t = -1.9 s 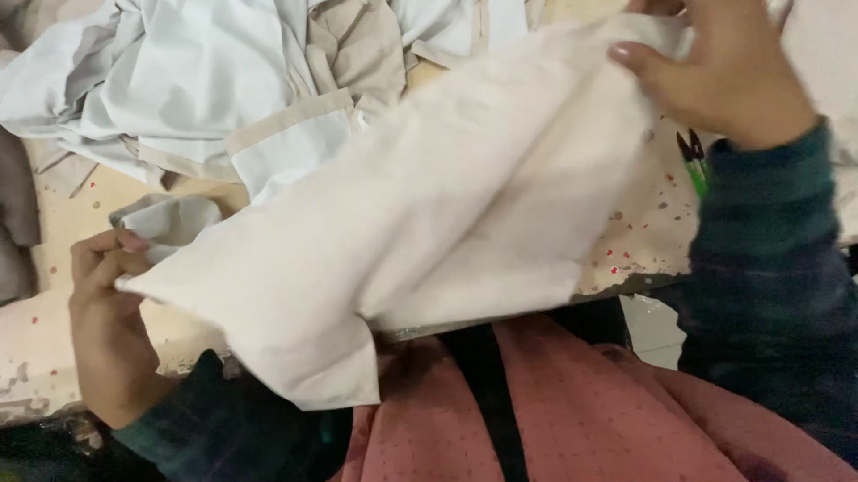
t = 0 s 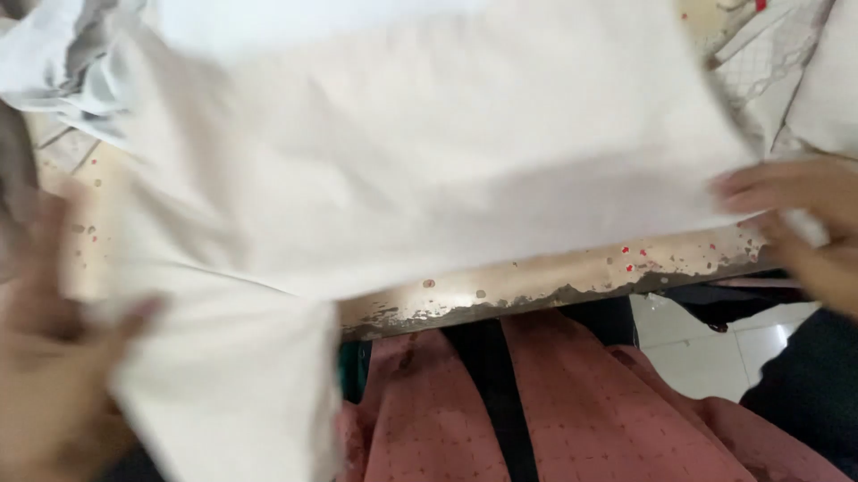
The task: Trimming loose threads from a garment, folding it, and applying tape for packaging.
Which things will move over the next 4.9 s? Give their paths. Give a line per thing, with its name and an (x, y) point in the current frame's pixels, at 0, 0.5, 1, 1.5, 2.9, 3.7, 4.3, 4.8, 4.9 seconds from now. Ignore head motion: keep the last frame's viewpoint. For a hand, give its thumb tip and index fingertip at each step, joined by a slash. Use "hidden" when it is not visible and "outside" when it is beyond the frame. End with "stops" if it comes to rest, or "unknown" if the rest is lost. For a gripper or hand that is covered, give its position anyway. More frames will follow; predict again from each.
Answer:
beige embroidered short-sleeve shirt: (402, 161) (443, 183) (440, 174) (431, 181) (418, 202) (433, 183) (452, 209) (427, 185) (422, 185)
left hand: (163, 293)/(77, 194) (301, 250)/(293, 228) (332, 247)/(304, 208) (344, 267)/(306, 223) (319, 294)/(324, 283) (272, 300)/(288, 285) (245, 166)/(245, 164) (270, 205)/(266, 170) (314, 226)/(307, 184)
right hand: (722, 222)/(702, 218) (600, 216)/(595, 169) (596, 198)/(607, 138) (589, 215)/(616, 150) (468, 58)/(462, 75) (579, 5)/(560, 2) (554, 63)/(558, 16) (544, 121)/(549, 64) (536, 180)/(532, 114)

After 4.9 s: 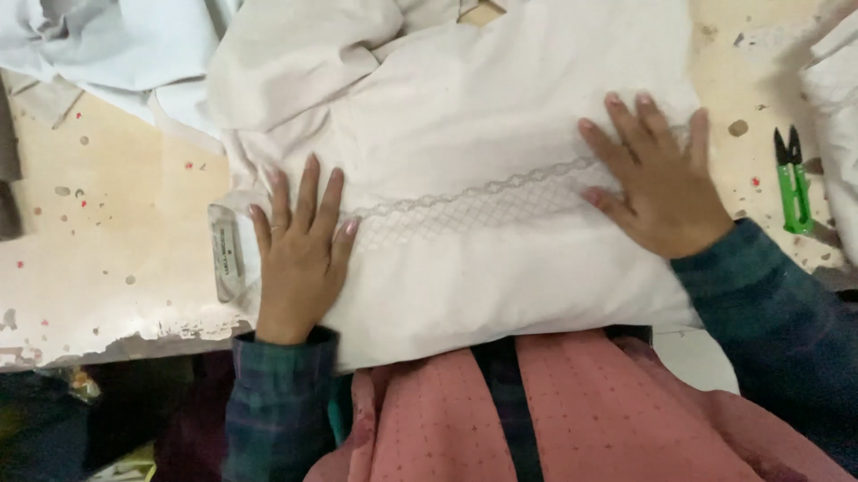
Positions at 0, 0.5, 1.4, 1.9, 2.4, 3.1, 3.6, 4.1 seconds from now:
beige embroidered short-sleeve shirt: (463, 181) (463, 179) (450, 170) (457, 175) (472, 192) (483, 195) (477, 192) (465, 192)
left hand: (338, 218)/(332, 169) (266, 279)/(271, 270) (269, 267)/(266, 260) (254, 263)/(261, 254) (287, 266)/(233, 258) (290, 264)/(216, 251) (285, 262)/(216, 252) (288, 259)/(224, 250)
right hand: (592, 186)/(594, 108) (397, 271)/(367, 249) (314, 254)/(303, 260) (311, 269)/(300, 267) (538, 248)/(523, 187) (687, 177)/(704, 178) (676, 186)/(685, 183) (671, 198)/(695, 194)

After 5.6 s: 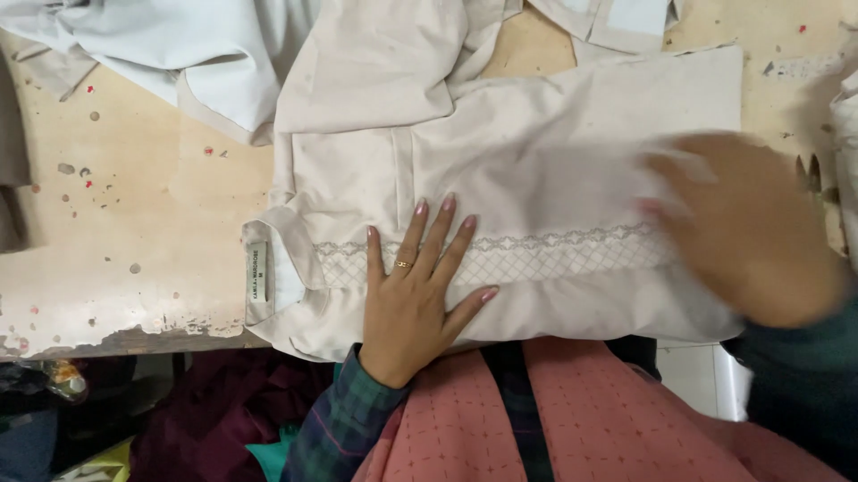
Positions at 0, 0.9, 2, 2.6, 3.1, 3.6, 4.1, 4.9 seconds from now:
beige embroidered short-sleeve shirt: (496, 194) (479, 190) (478, 167) (475, 151) (468, 149) (464, 165) (447, 160) (590, 161)
left hand: (497, 287)/(474, 215) (364, 363)/(319, 310) (328, 364)/(311, 330) (476, 282)/(459, 218) (386, 300)/(375, 240) (261, 275)/(234, 241) (179, 329)/(191, 326) (538, 313)/(577, 275)
right hand: (628, 193)/(607, 168) (414, 87)/(312, 70) (756, 275)/(742, 255) (691, 214)/(722, 157) (691, 219)/(721, 164) (684, 219)/(716, 169) (520, 332)/(508, 266) (741, 247)/(780, 193)

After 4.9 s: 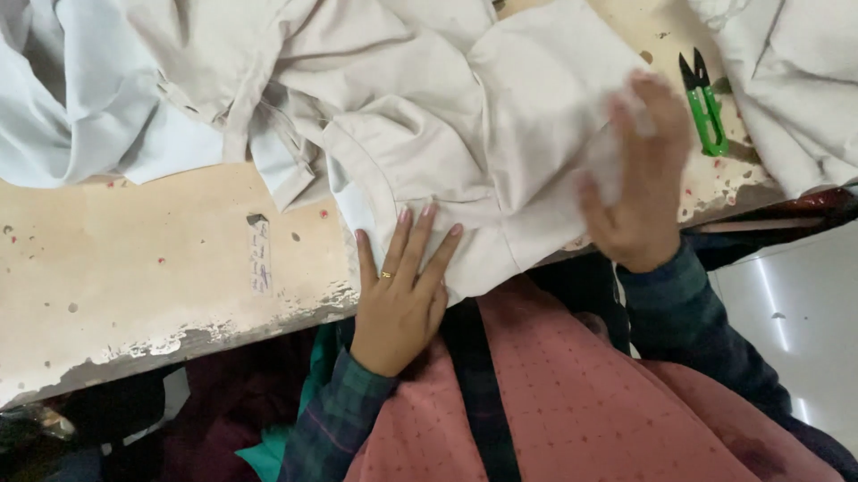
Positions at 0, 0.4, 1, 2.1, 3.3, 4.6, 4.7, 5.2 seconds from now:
beige embroidered short-sleeve shirt: (429, 114) (409, 119) (390, 127) (397, 124) (401, 123) (401, 110) stops
left hand: (434, 274)/(454, 229) (406, 239)/(391, 236) (427, 258)/(394, 196) (391, 266)/(421, 265) (404, 241)/(389, 231) (391, 264)/(376, 250) (390, 261)/(374, 245) (382, 230)/(367, 220)
right hand: (590, 166)/(612, 102) (482, 212)/(463, 172) (415, 106)/(417, 102) (450, 255)/(428, 261) (534, 246)/(524, 233) (521, 219)/(543, 219) (519, 221)/(543, 214) (521, 202)/(537, 195)

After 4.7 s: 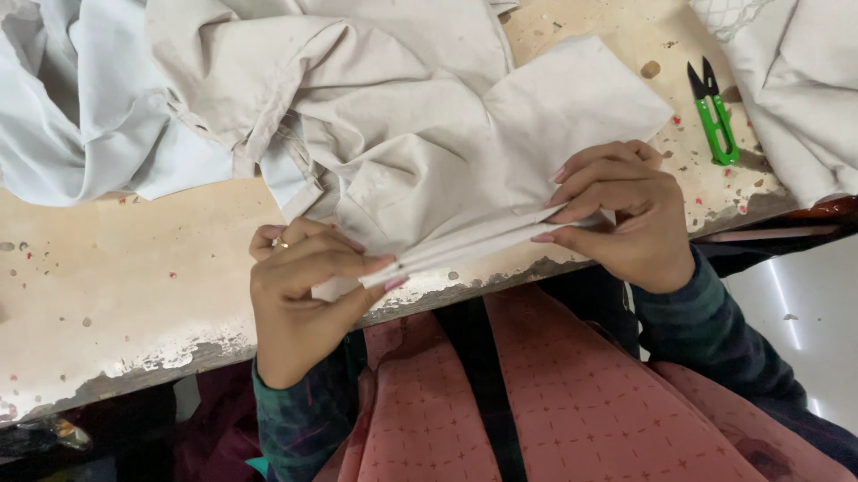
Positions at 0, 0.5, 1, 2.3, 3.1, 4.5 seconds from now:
beige embroidered short-sleeve shirt: (409, 127) (409, 120) (405, 122) (406, 139) (415, 148) (445, 167)
left hand: (401, 277)/(385, 262) (392, 245)/(377, 235) (398, 255)/(381, 245) (397, 278)/(383, 273) (392, 278)/(387, 288) (396, 316)/(406, 328)
right hand: (530, 233)/(554, 227) (531, 215)/(547, 207) (521, 222)/(530, 220) (552, 222)/(549, 225) (567, 218)/(572, 222) (635, 272)/(621, 263)

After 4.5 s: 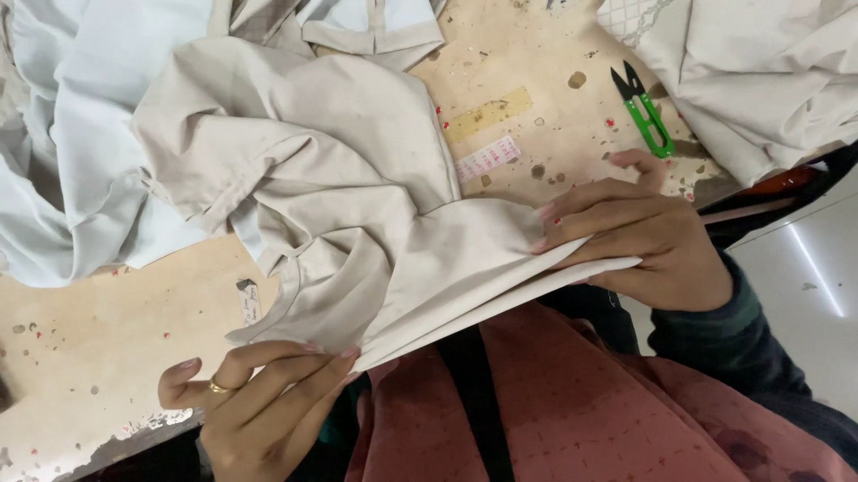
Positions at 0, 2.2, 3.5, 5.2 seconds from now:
beige embroidered short-sleeve shirt: (369, 208) hidden (353, 303) (280, 326)

